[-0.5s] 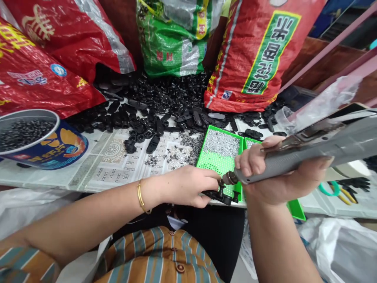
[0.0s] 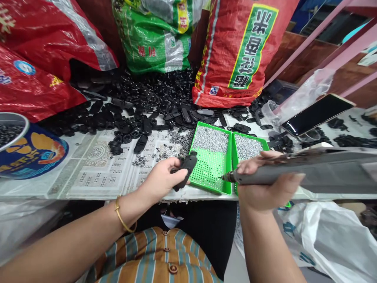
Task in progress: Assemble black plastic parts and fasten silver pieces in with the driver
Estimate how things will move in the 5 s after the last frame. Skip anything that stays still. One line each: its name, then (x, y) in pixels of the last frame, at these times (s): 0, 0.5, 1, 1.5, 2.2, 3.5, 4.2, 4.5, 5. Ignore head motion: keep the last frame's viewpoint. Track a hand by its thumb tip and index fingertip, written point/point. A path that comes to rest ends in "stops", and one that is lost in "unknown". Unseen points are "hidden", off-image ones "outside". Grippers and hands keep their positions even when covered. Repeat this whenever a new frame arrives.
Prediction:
black plastic part with small wheels: (186, 171) (172, 179) (172, 180) (172, 179) (172, 179) (174, 177) (172, 184) stops
gray electric screwdriver: (312, 171) (275, 160) (283, 162) (240, 161) (228, 163) (224, 164) (253, 148) (268, 164) (222, 162)
left hand: (188, 172)/(186, 172) (174, 176)/(172, 178) (175, 176)/(172, 180) (175, 177)/(171, 181) (175, 177)/(172, 180) (175, 177)/(172, 179) (175, 179)/(176, 180) stops
right hand: (307, 174)/(264, 153) (262, 160)/(245, 151) (274, 160)/(250, 150) (245, 162)/(213, 151) (225, 165)/(203, 154) (226, 167)/(203, 149) (282, 149)/(245, 133) (251, 170)/(235, 144) (221, 162)/(200, 152)

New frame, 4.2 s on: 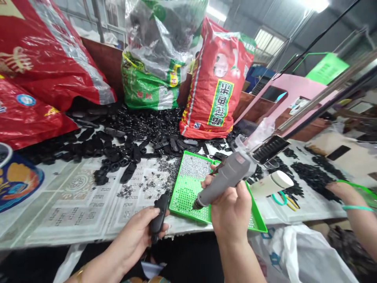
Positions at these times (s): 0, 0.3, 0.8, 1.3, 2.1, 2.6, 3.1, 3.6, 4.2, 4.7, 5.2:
black plastic part with small wheels: (159, 215) (160, 212) (160, 213) (161, 212) (160, 213) (160, 212) (159, 212) (157, 213) (164, 209) stops
gray electric screwdriver: (225, 179) (241, 188) (217, 187) (213, 191) (211, 192) (211, 192) (213, 193) (228, 186) (240, 187) (243, 187) (233, 152)
left hand: (163, 209)/(162, 210) (163, 209)/(159, 213) (163, 210)/(161, 213) (163, 211)/(160, 214) (162, 212)/(161, 215) (163, 218)/(161, 214) (163, 216)/(162, 213) (154, 210)/(164, 209) (161, 210)/(168, 210) (168, 213)/(165, 208) (166, 214)/(171, 202)
right hand: (242, 180)/(219, 166) (221, 198)/(212, 177) (202, 192)/(186, 182) (187, 201)/(178, 196) (190, 201)/(179, 197) (190, 200)/(179, 195) (196, 198)/(182, 191) (216, 189)/(208, 176) (229, 193)/(225, 184) (235, 192)/(235, 189) unknown

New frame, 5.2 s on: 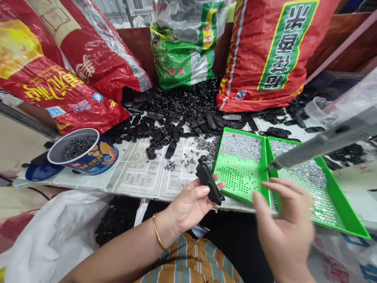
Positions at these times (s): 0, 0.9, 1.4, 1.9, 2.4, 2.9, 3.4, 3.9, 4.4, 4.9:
black plastic part with small wheels: (209, 182) (209, 194) (212, 199) (221, 194) (257, 165) (299, 134) (285, 130) (280, 112) (281, 107) (283, 102)
gray electric screwdriver: (327, 140) (327, 140) (327, 140) (327, 140) (316, 110) (315, 98) (294, 103) (277, 93) (275, 88) (276, 86)
left hand: (210, 189)/(215, 178) (208, 198)/(210, 193) (209, 202)/(215, 197) (216, 197)/(220, 195) (250, 169)/(257, 166) (290, 136)/(295, 134) (284, 131)/(282, 130) (280, 113)/(276, 113) (281, 107)/(277, 109) (282, 104)/(277, 108)

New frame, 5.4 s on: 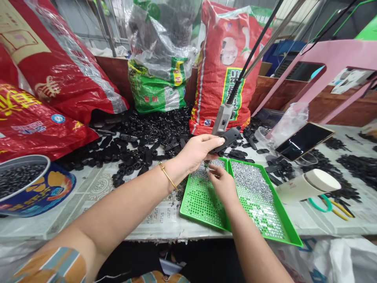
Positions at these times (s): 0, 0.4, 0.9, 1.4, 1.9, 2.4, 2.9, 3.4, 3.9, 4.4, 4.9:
black plastic part with small wheels: (225, 141) (224, 140) (224, 142) (221, 141) (225, 145) (247, 192) (184, 196) (164, 210) (164, 210) (164, 209) (167, 206)
gray electric screwdriver: (219, 130) (219, 130) (218, 131) (217, 131) (222, 135) (253, 167) (265, 188) (237, 186) (228, 177) (225, 184) (184, 190)
left hand: (224, 141)/(222, 143) (224, 141)/(222, 144) (222, 141)/(221, 144) (220, 141)/(220, 143) (225, 146)/(224, 147) (250, 194)/(246, 193) (184, 195)/(184, 196) (165, 207)/(166, 209) (166, 207)/(166, 211) (167, 207)/(165, 209) (168, 210)/(166, 210)
right hand: (207, 172)/(207, 167) (207, 170)/(206, 170) (209, 175)/(209, 175) (207, 174)/(204, 173) (219, 180)/(220, 172) (236, 190)/(233, 180) (236, 185)/(247, 170) (236, 187)/(223, 174) (226, 178)/(217, 170) (237, 180)/(218, 170) (207, 185)/(189, 175)

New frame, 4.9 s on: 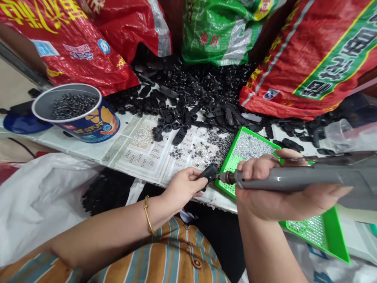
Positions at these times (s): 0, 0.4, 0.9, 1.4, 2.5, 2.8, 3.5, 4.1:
black plastic part with small wheels: (207, 175) (207, 174) (250, 200) (235, 184) (230, 186) (230, 186) (228, 185) (245, 194)
gray electric screwdriver: (312, 178) (304, 179) outside outside (349, 242) (347, 245) (334, 200) (344, 199)
left hand: (209, 180)/(204, 178) (208, 182)/(205, 179) (242, 202)/(251, 203) (237, 192)/(233, 187) (234, 193)/(227, 190) (235, 193)/(227, 190) (228, 193)/(227, 182) (237, 208)/(238, 191)
right hand: (358, 184)/(285, 155) (374, 194)/(291, 155) unknown

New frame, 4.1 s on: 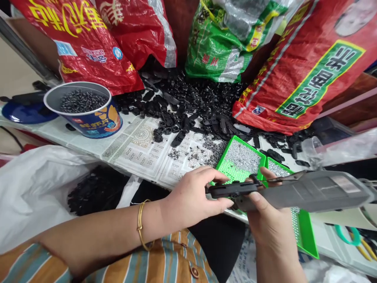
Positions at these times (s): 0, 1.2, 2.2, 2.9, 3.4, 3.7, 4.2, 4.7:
black plastic part with small wheels: (234, 189) (236, 191) (234, 187) (230, 190) (222, 175) (225, 174) (231, 183) (231, 192)
gray electric screwdriver: (306, 192) (297, 189) (295, 186) (319, 198) (311, 200) (317, 196) (320, 200) (335, 188)
left hand: (228, 200)/(229, 185) (222, 195)/(228, 192) (233, 194)/(234, 179) (227, 185)/(221, 174) (215, 165)/(213, 159) (215, 168)/(214, 161) (228, 186)/(239, 163) (234, 201)/(226, 192)
right hand: (249, 188)/(262, 170) (244, 188)/(254, 170) (241, 187)/(252, 170) (248, 191)/(252, 186) (242, 195)/(242, 188) (239, 190)/(242, 186) (241, 195)/(244, 190) unknown

